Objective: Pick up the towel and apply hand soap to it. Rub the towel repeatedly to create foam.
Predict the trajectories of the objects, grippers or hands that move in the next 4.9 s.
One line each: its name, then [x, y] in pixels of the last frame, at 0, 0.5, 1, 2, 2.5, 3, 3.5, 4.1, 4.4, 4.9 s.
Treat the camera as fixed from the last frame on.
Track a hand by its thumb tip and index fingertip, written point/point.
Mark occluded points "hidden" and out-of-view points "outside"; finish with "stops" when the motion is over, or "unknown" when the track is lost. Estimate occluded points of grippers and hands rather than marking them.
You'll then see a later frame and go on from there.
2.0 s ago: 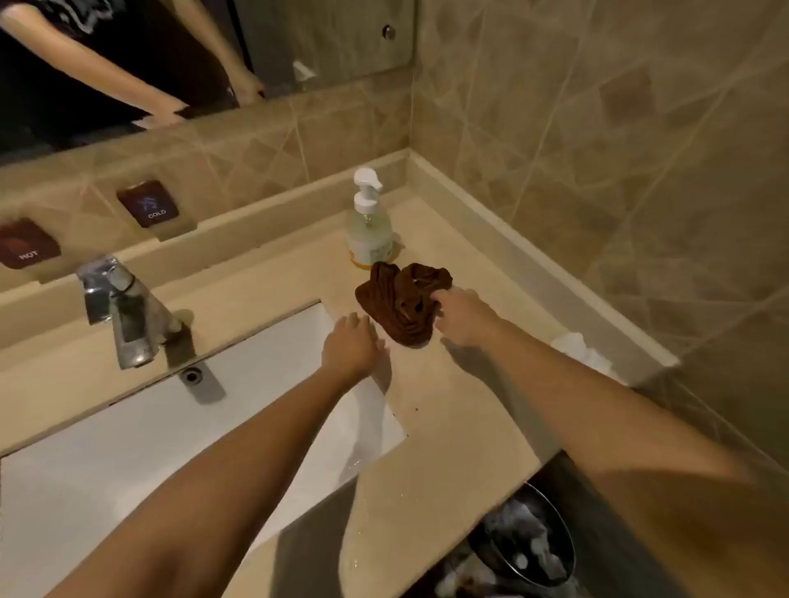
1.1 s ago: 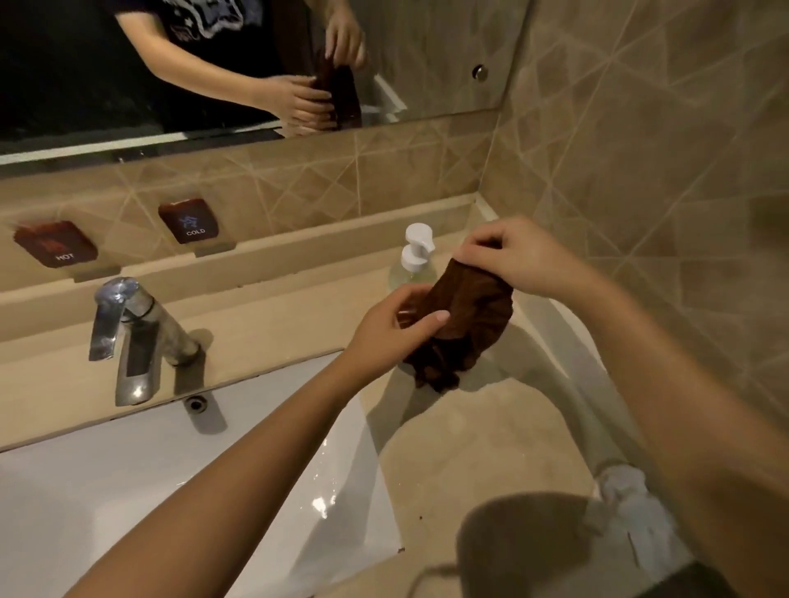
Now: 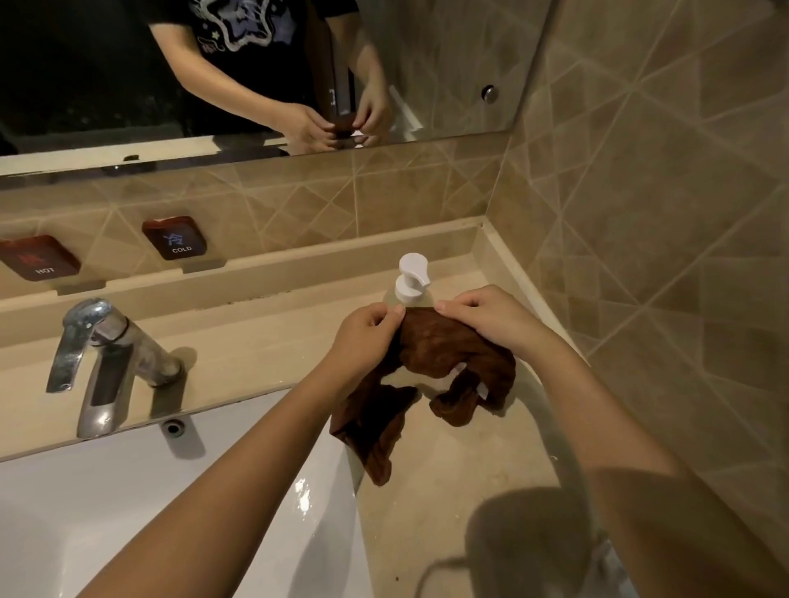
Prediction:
brown towel: [429, 364] [414, 361] [410, 356] [387, 371] [176, 403] outside outside outside outside outside
left hand: [403, 303]/[403, 333] [417, 317]/[432, 309] [414, 309]/[426, 296] [350, 297]/[380, 310] [89, 337]/[166, 344] outside/[5, 487] outside outside outside outside
right hand: [431, 301]/[453, 327] [391, 213]/[382, 247] [376, 245]/[382, 278] [396, 232]/[365, 285] [193, 311]/[186, 323] [46, 418]/[69, 439] outside [49, 425]/[40, 457] outside outside

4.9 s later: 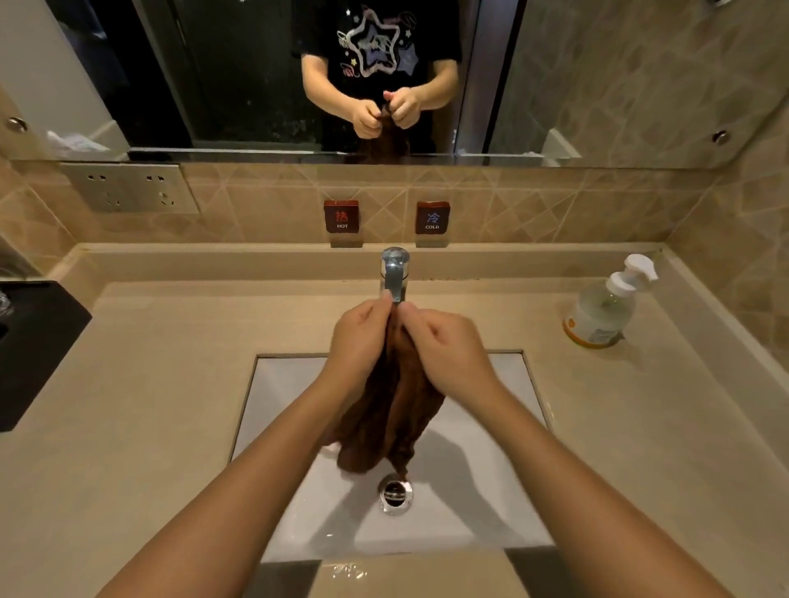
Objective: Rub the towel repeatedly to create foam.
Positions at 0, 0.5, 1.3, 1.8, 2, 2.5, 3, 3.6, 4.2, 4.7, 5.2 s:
brown towel: [392, 401] [419, 407] [401, 415] [411, 367] [406, 371] [378, 381] [413, 431] [393, 410] [388, 407] [406, 401] [402, 351]
left hand: [389, 290]/[405, 321] [420, 287]/[438, 305] [406, 289]/[422, 306] [367, 271]/[402, 290] [367, 278]/[398, 299] [348, 271]/[383, 301] [394, 296]/[425, 314] [394, 290]/[406, 309] [393, 266]/[420, 293] [396, 258]/[417, 282] [366, 239]/[388, 274]
right hand: [398, 303]/[406, 353] [429, 256]/[413, 304] [411, 265]/[394, 309] [435, 274]/[448, 312] [455, 338]/[457, 342] [421, 383]/[418, 396] [410, 277]/[398, 320] [401, 263]/[386, 303] [408, 251]/[388, 295] [410, 240]/[396, 274] [442, 234]/[438, 274]

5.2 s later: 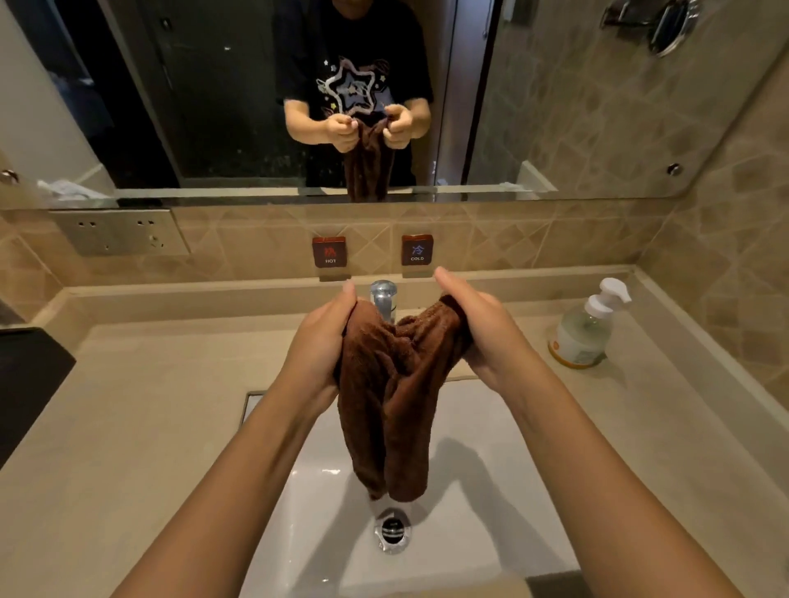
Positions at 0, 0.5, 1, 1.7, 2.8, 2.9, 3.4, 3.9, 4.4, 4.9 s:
brown towel: [394, 385] [375, 402] [377, 396] [388, 449] [388, 427] [390, 411] [379, 391] [432, 375] [423, 372] [377, 431]
left hand: [356, 278]/[378, 311] [352, 288]/[377, 324] [339, 298]/[359, 326] [378, 307]/[399, 334] [387, 309]/[415, 316] [378, 301]/[409, 311] [354, 329]/[366, 322] [437, 398]/[433, 377] [358, 335]/[382, 342] [361, 324]/[404, 341]
right hand: [427, 271]/[425, 308] [415, 373]/[423, 375] [421, 349]/[417, 361] [385, 289]/[380, 324] [394, 274]/[385, 320] [386, 276]/[378, 317] [395, 323]/[394, 344] [416, 258]/[410, 286] [477, 267]/[469, 290] [373, 335]/[394, 383]

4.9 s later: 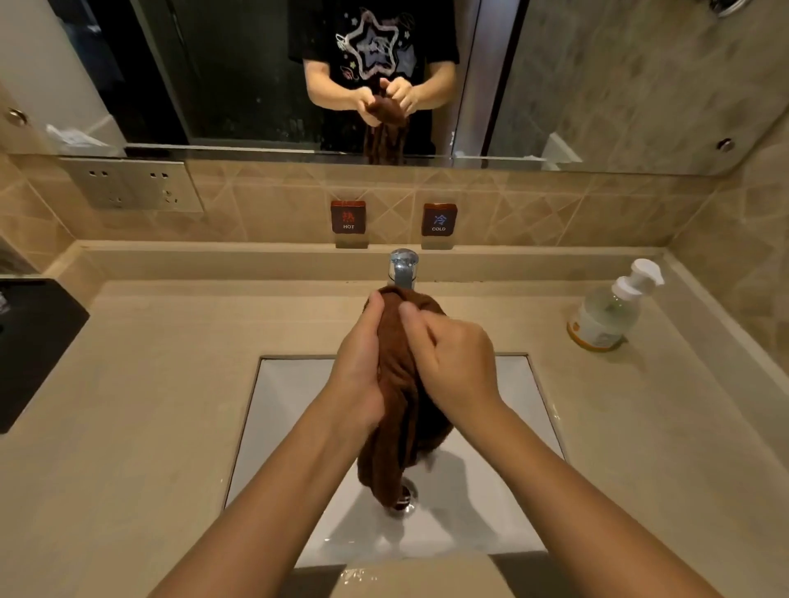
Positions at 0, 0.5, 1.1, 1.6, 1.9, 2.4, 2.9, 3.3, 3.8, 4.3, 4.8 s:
brown towel: [399, 401] [402, 387] [436, 364] [401, 379] [407, 434] [409, 437] [411, 431] [416, 408] [413, 436] [425, 413] [413, 429]
left hand: [385, 291]/[430, 311] [389, 290]/[433, 306] [411, 371]/[414, 341] [376, 304]/[404, 314] [399, 302]/[430, 326] [407, 311]/[435, 335] [407, 309]/[433, 334] [409, 307]/[439, 331] [422, 305]/[445, 331] [420, 269]/[452, 299] [419, 285]/[436, 315]
right hand: [401, 302]/[420, 352] [425, 267]/[428, 314] [493, 220]/[473, 248] [447, 259]/[465, 318] [408, 299]/[409, 350] [424, 289]/[416, 348] [427, 288]/[416, 342] [433, 274]/[436, 315] [425, 285]/[416, 347] [440, 257]/[430, 322] [422, 273]/[404, 307]

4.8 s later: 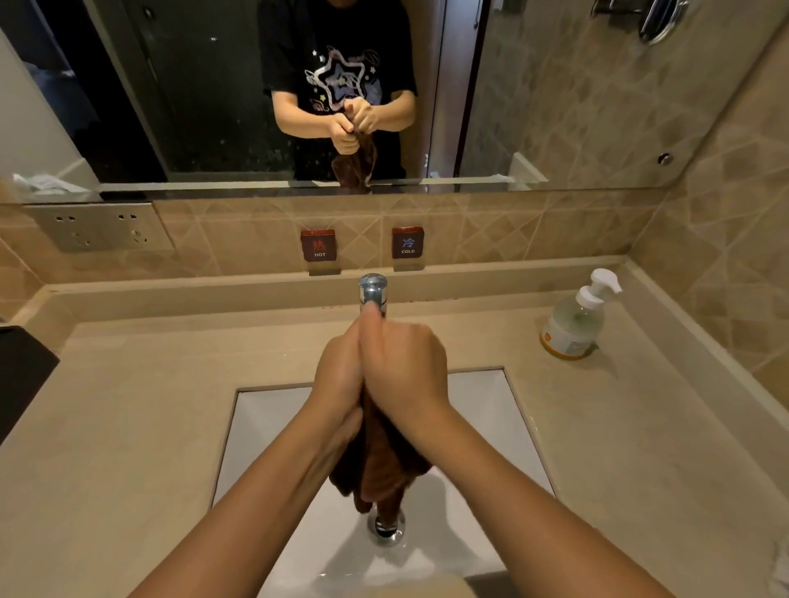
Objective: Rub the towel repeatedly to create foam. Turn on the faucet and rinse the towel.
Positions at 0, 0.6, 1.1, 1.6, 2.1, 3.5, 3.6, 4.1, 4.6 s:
brown towel: [380, 454] [344, 470] [367, 453] [379, 409] [387, 440] [378, 462] [378, 466] [373, 467] [373, 461]
left hand: [379, 311]/[396, 339] [349, 313]/[373, 352] [366, 339]/[395, 358] [340, 371]/[372, 376] [386, 420]/[395, 401] [383, 373]/[395, 383] [386, 386]/[395, 393] [377, 426]/[386, 412] [369, 422]/[355, 440]
right hand: [379, 300]/[367, 333] [350, 327]/[347, 378] [382, 296]/[372, 350] [435, 310]/[418, 340] [391, 406]/[378, 400] [360, 282]/[366, 288] [362, 278]/[359, 287] [375, 413]/[371, 412] [385, 406]/[387, 431]

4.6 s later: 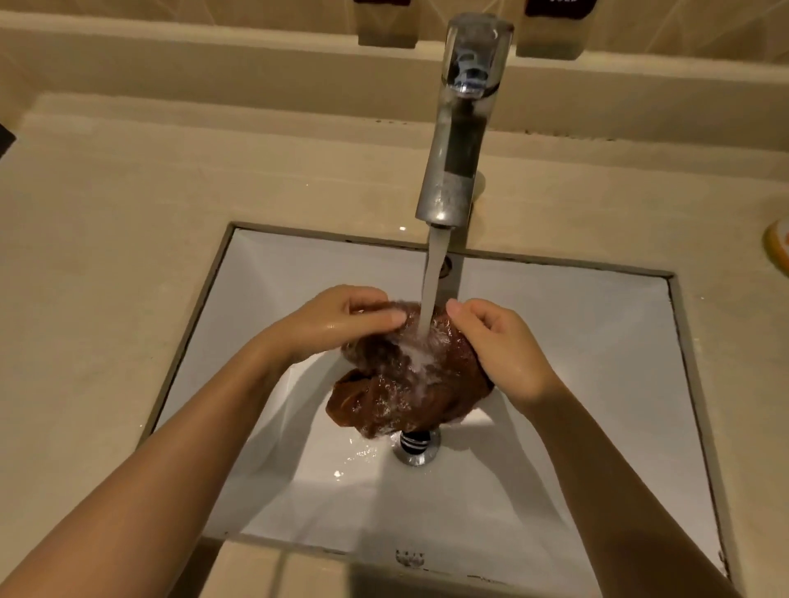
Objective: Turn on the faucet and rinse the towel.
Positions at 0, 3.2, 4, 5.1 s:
brown towel: [409, 372] [422, 426] [417, 440] [422, 440]
left hand: [414, 315]/[388, 335] [388, 325]/[417, 348] [416, 358]/[438, 378] [423, 363]/[448, 378]
right hand: [446, 296]/[440, 333] [398, 348]/[386, 371] [430, 367]/[400, 394] [441, 339]/[417, 363]

